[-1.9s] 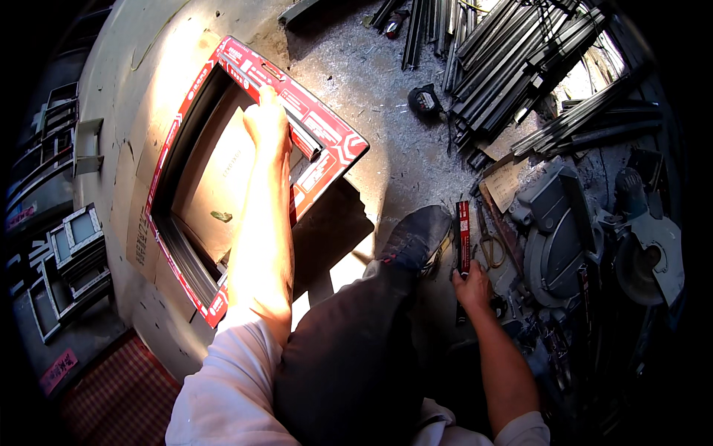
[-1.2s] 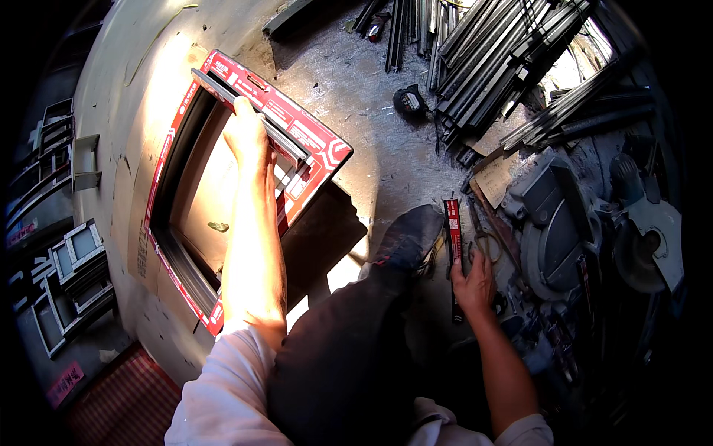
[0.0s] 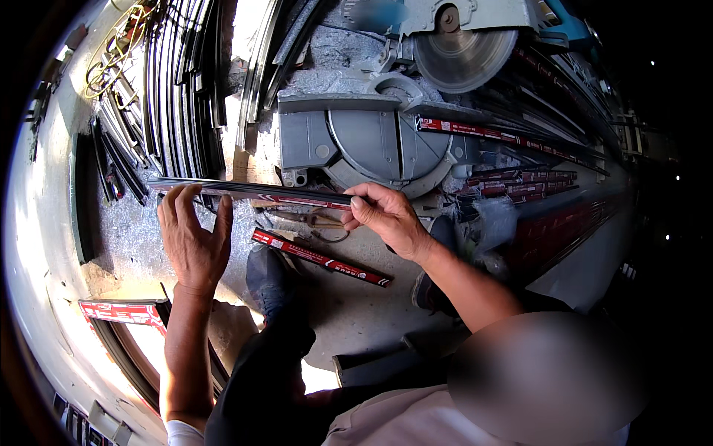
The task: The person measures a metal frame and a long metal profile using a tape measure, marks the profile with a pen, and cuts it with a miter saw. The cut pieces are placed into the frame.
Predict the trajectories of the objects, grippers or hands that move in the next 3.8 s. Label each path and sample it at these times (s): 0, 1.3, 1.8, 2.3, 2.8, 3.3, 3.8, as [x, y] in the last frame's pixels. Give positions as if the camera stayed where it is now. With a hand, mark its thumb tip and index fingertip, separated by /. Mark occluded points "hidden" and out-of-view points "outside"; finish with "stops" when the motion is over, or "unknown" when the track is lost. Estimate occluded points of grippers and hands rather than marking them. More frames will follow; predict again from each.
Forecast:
black metal profile with red film: [256, 193] [301, 118] stops
miter saw with teal handle: [446, 45] [446, 45] [442, 53] [439, 61] [468, 100] [459, 122] [459, 124]
left hand: [226, 199]/[200, 189] [291, 122]/[260, 127] [294, 123]/[264, 127] [296, 121]/[264, 127] [292, 122]/[259, 130] [293, 121]/[259, 128] [295, 120]/[261, 124]
right hand: [354, 201]/[343, 200] [552, 108]/[548, 100] unknown

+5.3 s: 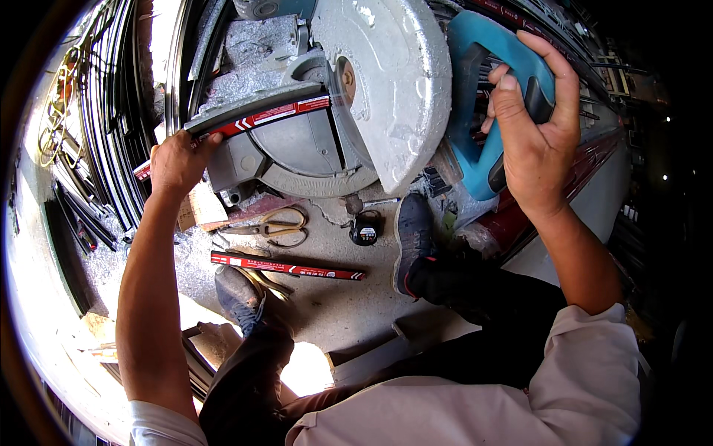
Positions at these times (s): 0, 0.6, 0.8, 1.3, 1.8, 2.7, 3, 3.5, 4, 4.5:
miter saw with teal handle: [381, 91] [381, 93] [378, 95] [378, 97] [377, 98] [376, 100] [375, 101] [373, 103] [371, 106] [369, 108]
right hand: [505, 81]/[517, 38] [502, 84]/[516, 45] [499, 91]/[514, 54] [494, 101]/[514, 63] [492, 105]/[513, 66] [487, 114]/[509, 77] [486, 119]/[507, 81] [481, 126]/[503, 90] [474, 136]/[499, 99] [465, 148]/[493, 110]

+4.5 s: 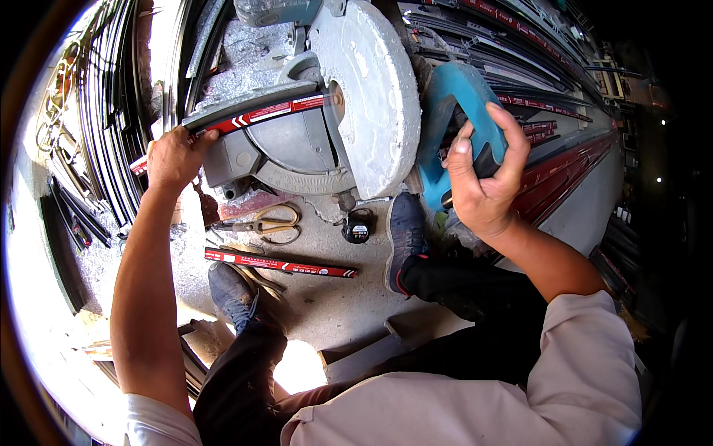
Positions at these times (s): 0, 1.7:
black metal profile with red film: [226, 125] [142, 344]
miter saw with teal handle: [363, 107] [360, 8]
left hand: [214, 132]/[185, 148] [146, 372]/[135, 366]

